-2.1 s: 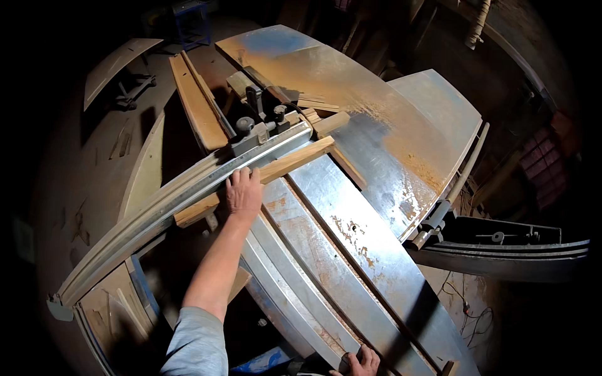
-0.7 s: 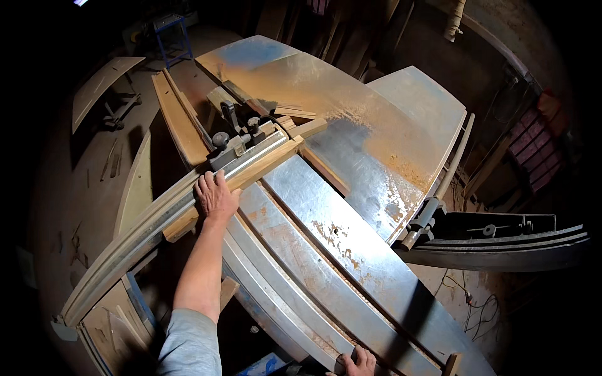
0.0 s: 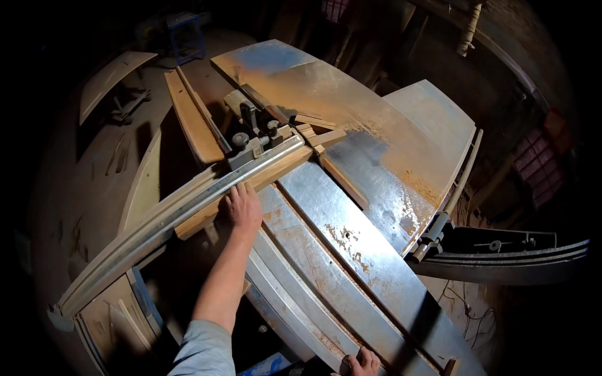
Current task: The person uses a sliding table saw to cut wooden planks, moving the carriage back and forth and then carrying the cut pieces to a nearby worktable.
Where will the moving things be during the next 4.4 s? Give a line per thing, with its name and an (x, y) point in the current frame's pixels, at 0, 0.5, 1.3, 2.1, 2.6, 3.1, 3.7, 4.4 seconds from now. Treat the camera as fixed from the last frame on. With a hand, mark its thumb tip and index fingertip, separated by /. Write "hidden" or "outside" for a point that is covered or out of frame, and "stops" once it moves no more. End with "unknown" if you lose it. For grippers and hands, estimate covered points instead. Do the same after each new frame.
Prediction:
short wooden plank: (245, 189) (238, 196) (286, 217) (285, 193) (284, 188) (279, 177) (278, 178) (278, 172)
left hand: (251, 193)/(247, 184) (246, 201)/(237, 188) (285, 221)/(286, 228) (275, 206)/(268, 193) (276, 200)/(267, 188) (268, 194)/(252, 174) (265, 194)/(245, 173) (257, 192)/(238, 171)
right hand: (333, 374)/(350, 356) (330, 374)/(348, 354) (331, 374)/(350, 355) outside/(354, 360) outside/(354, 364) outside/(353, 368) outside/(352, 368) outside/(349, 360)

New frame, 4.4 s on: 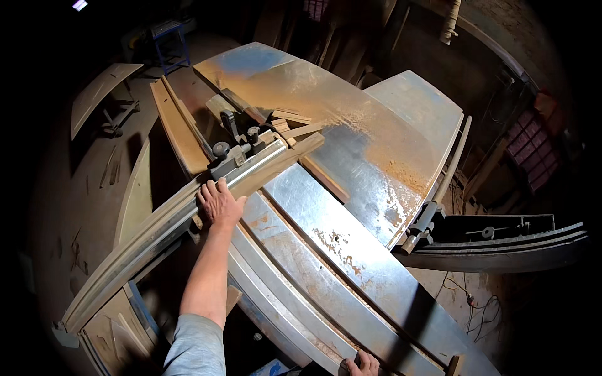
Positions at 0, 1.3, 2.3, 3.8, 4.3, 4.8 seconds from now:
short wooden plank: (262, 177) (245, 200) outside hidden hidden hidden
metal sliding saw carriage with crosscut fence: (320, 265) (311, 261) outside stops
left hand: (243, 198)/(221, 179) (231, 218)/(218, 211) outside outside outside outside
right hand: outside/(349, 358) (331, 369)/(345, 352) outside unknown

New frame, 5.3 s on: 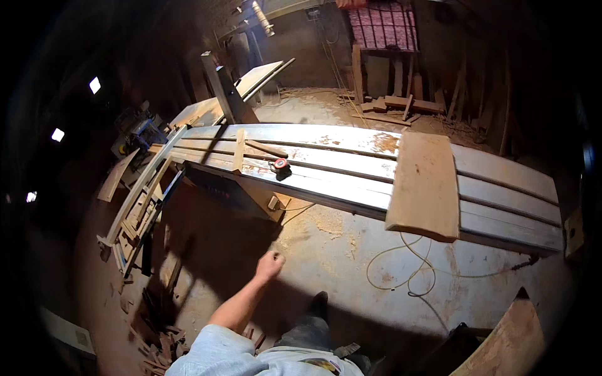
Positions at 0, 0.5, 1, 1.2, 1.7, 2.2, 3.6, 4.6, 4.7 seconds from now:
squared wooden plank: (239, 150) (238, 155) (238, 158) (234, 157) (270, 158) (392, 240) hidden hidden hidden
left hand: (283, 257)/(278, 254) (244, 172)/(235, 176) (237, 170)/(243, 173) (232, 175)/(240, 176) (250, 201)/(264, 201) (314, 273)/(325, 249) (357, 304)/(372, 294) (352, 294)/(361, 280) (317, 303)/(325, 288)
right hand: outside outside (401, 362)/(400, 364) (392, 347)/(389, 348) (343, 285)/(352, 282) (333, 256)/(343, 258) unknown

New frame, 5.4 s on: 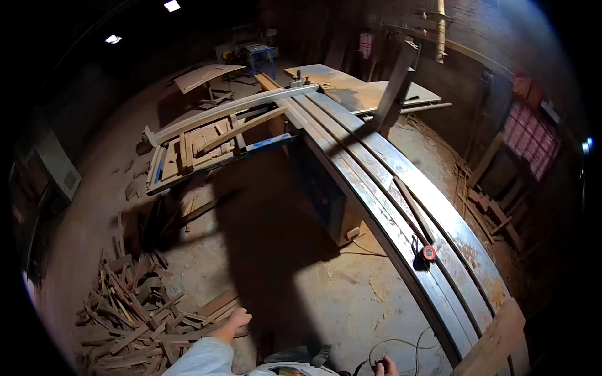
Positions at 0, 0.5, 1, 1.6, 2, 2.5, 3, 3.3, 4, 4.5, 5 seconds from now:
long streaky-grained wooden plank: (242, 129) (242, 129) (242, 129) (248, 127) (249, 123) (275, 113) (286, 112) (287, 113) (295, 103) (304, 100) (308, 101)
metal sliding saw carriage with crosscut fence: (386, 188) (386, 188) (386, 188) (386, 188) (386, 188) (328, 130) (335, 144) (330, 140) (325, 136) (328, 136) (331, 138)
left hand: (250, 318)/(247, 316) (277, 302)/(273, 300) (254, 222)/(249, 218) (219, 153)/(215, 145) (221, 148)/(216, 145) (249, 134)/(252, 147) (264, 121)/(272, 134) (264, 122)/(268, 133) (274, 115)/(274, 119) (285, 106)/(283, 105) (291, 103)/(292, 103)
right hand: (379, 364)/(383, 358) (352, 256)/(353, 250) (342, 196)/(343, 191) (298, 164)/(300, 163) (295, 150)/(297, 151) (274, 147)/(276, 143) (273, 151)/(279, 153) (271, 150)/(278, 152) stops

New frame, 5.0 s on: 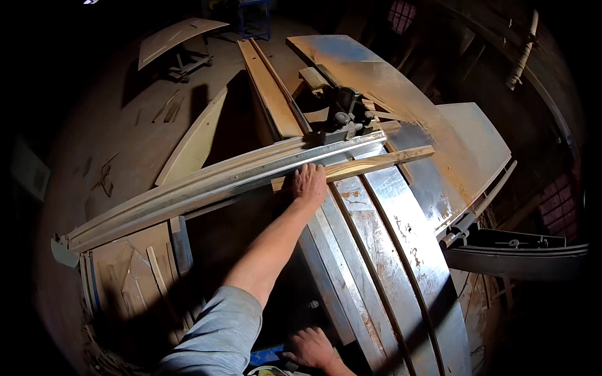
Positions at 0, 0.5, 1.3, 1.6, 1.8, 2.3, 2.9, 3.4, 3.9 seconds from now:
long streaky-grained wooden plank: (356, 167) (363, 163) (371, 159) (373, 159) (372, 159) (374, 152) (375, 150) (372, 150) (346, 157)
left hand: (319, 177)/(319, 174) (332, 170)/(330, 166) (333, 173)/(329, 163) (332, 174)/(319, 149) (328, 173)/(318, 149) stops
right hand: (285, 352)/(296, 341) (285, 353)/(298, 344) (285, 357)/(292, 341) (284, 359)/(290, 342) (283, 359)/(289, 342) (278, 353)/(289, 343) (282, 344)/(295, 340) (283, 339)/(296, 336) (287, 338)/(300, 335)

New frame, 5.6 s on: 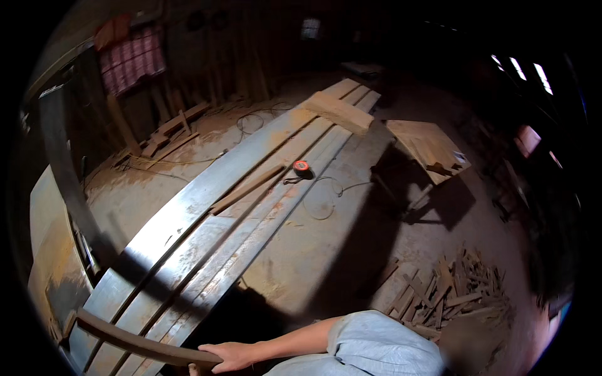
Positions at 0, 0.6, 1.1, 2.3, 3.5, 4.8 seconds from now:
long streaky-grained wooden plank: (146, 347) (342, 239) (413, 237) (450, 158) (429, 164) hidden
left hand: (193, 363)/(184, 355) (308, 290)/(300, 277) (333, 258)/(329, 252) (371, 185)/(363, 187) (390, 209)/(382, 214) (390, 320)/(386, 325)
right hand: (214, 371)/(199, 351) (359, 284)/(361, 289) (415, 252)/(410, 257) (454, 168)/(458, 170) (433, 151)/(432, 152) (266, 322)/(260, 321)

